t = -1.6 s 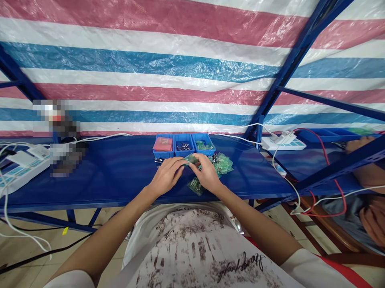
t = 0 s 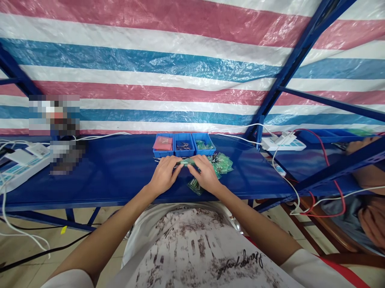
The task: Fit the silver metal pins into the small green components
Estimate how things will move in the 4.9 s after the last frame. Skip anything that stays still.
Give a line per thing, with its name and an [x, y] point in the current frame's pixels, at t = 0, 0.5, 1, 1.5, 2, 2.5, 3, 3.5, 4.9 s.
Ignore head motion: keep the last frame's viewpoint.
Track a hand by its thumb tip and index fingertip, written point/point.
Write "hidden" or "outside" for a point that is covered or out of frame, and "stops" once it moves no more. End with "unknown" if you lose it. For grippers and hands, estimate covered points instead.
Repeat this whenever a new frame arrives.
right hand: [189, 165]/[187, 165] [190, 166]/[190, 167] [190, 167]/[189, 166] [191, 167]/[187, 167] [192, 167]/[189, 168] [193, 169]/[194, 172] [195, 169]/[195, 171] [194, 167]/[192, 169] [190, 166]/[189, 159]

